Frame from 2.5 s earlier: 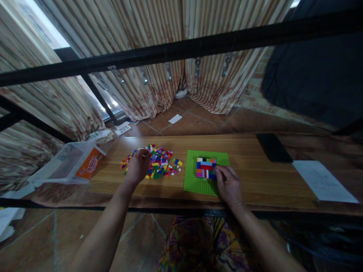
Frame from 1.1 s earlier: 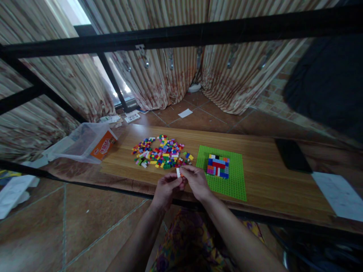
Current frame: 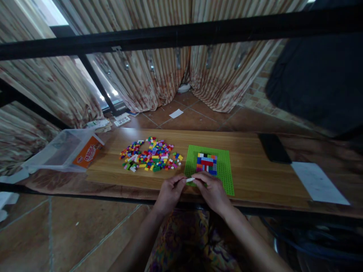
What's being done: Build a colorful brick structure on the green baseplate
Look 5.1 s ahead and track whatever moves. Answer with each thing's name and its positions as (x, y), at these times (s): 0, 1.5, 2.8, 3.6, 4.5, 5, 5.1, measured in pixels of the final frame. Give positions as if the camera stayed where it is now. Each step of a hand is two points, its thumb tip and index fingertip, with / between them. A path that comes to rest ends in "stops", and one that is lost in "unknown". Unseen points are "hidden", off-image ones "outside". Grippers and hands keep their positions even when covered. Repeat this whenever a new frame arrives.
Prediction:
long white brick: (190, 180) (207, 163) stops
left hand: (187, 181)/(190, 183) (200, 164)/(202, 166) (175, 172)/(177, 173) (133, 160)/(133, 156) stops
right hand: (194, 180)/(188, 180) (214, 165)/(213, 166) (221, 168)/(219, 167) (217, 166)/(216, 165) stops

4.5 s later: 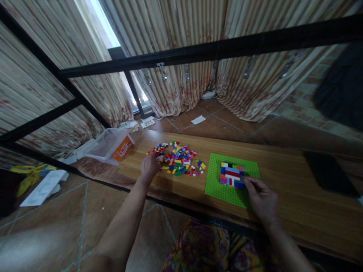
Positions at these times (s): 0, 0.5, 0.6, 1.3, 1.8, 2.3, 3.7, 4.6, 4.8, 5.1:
long white brick: hidden hidden hidden (188, 172) (198, 183) (182, 184) (231, 177) stops
white brick piece: hidden hidden hidden (194, 177) (203, 192) hidden hidden hidden hidden hidden
left hand: (158, 163)/(157, 156) (159, 160)/(158, 154) (159, 161)/(158, 154) (193, 177)/(189, 175) (206, 190)/(204, 188) (187, 189)/(185, 188) (224, 175)/(228, 176) (223, 175)/(226, 177) (224, 175)/(227, 178) (201, 182)/(203, 181)
right hand: (246, 181)/(243, 180) (245, 181)/(243, 180) (246, 181)/(243, 180) (225, 178)/(222, 174) (204, 181)/(200, 187) (191, 173)/(191, 175) (241, 179)/(235, 180) (240, 178)/(236, 180) (241, 179)/(239, 179) (264, 189)/(259, 187)

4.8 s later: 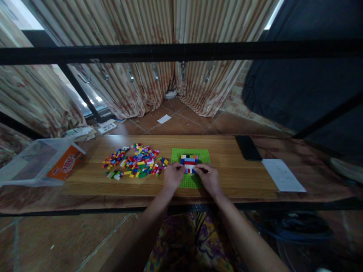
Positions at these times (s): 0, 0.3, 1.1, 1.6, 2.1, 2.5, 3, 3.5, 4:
dark green brick: hidden hidden (141, 177) (171, 165) (182, 159) (182, 161) stops
left hand: (183, 167)/(186, 169) (164, 178)/(166, 178) (141, 180)/(141, 176) (171, 168)/(171, 164) (183, 162)/(181, 159) (179, 160)/(183, 160) (181, 159)/(182, 159) (182, 160)/(183, 160) (157, 172)/(160, 169)
right hand: (195, 167)/(194, 167) (212, 170)/(209, 170) (210, 173)/(209, 172) (210, 172)/(208, 172) (210, 172)/(207, 171) (210, 172)/(207, 171) (209, 172)/(206, 172) stops

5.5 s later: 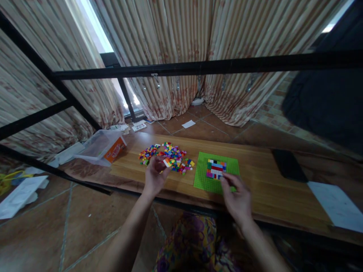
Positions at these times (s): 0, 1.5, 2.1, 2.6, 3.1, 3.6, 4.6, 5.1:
short white brick: (166, 162) (174, 178) (172, 177) (178, 179) (174, 178) (174, 177) (172, 179) (171, 179)
left hand: (172, 169)/(163, 162) (179, 180)/(177, 179) (176, 179)/(174, 177) (182, 183)/(181, 181) (178, 181)/(176, 178) (178, 182)/(176, 178) (174, 184)/(174, 179) (173, 182)/(173, 179)
right hand: (222, 180)/(221, 176) (185, 176)/(185, 176) (186, 175)/(181, 170) (179, 177)/(178, 177) (183, 177)/(182, 176) (180, 179)/(179, 176) (180, 181)/(178, 178) (184, 179)/(178, 174)

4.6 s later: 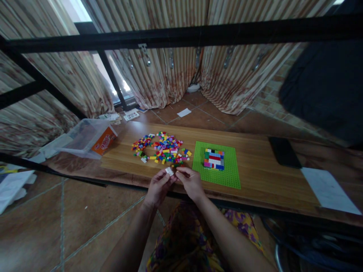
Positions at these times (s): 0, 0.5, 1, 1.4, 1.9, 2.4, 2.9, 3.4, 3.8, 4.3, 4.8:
short white brick: (168, 171) (167, 171) (176, 173) (180, 174) (189, 177) (182, 173) (171, 169) hidden hidden hidden hidden
short white brick: (171, 173) (170, 172) (178, 173) (183, 175) (199, 179) (212, 171) (185, 167) hidden hidden hidden hidden
left hand: (171, 176)/(170, 170) (170, 174)/(169, 170) (179, 178)/(180, 174) (186, 179)/(185, 177) (196, 180)/(195, 181) (186, 175)/(184, 176) (169, 170)/(170, 168) (171, 168)/(174, 165) (178, 167)/(178, 168) (180, 170)/(179, 171) (180, 171)/(178, 173)
right hand: (177, 172)/(175, 169) (180, 170)/(174, 165) (179, 177)/(176, 172) (185, 180)/(181, 175) (199, 184)/(196, 179) (213, 176)/(211, 169) (188, 170)/(182, 164) (185, 169)/(180, 166) (178, 165)/(177, 166) (182, 167)/(179, 169) (181, 169)/(178, 174)

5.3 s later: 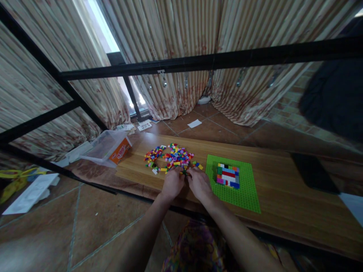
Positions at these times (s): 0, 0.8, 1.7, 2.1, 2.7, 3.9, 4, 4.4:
light blue brick: hidden hidden hidden hidden (209, 195) (238, 172) stops
left hand: (182, 176)/(185, 175) (170, 159)/(170, 160) (166, 160)/(167, 157) (167, 160)/(167, 159) (214, 197)/(209, 202) (223, 180)/(220, 169) stops
right hand: (189, 176)/(184, 175) (198, 183)/(192, 184) (206, 191)/(200, 190) (206, 192)/(201, 191) (210, 201)/(207, 192) (241, 172)/(239, 168) (243, 169)/(240, 169) (236, 169)/(236, 168)

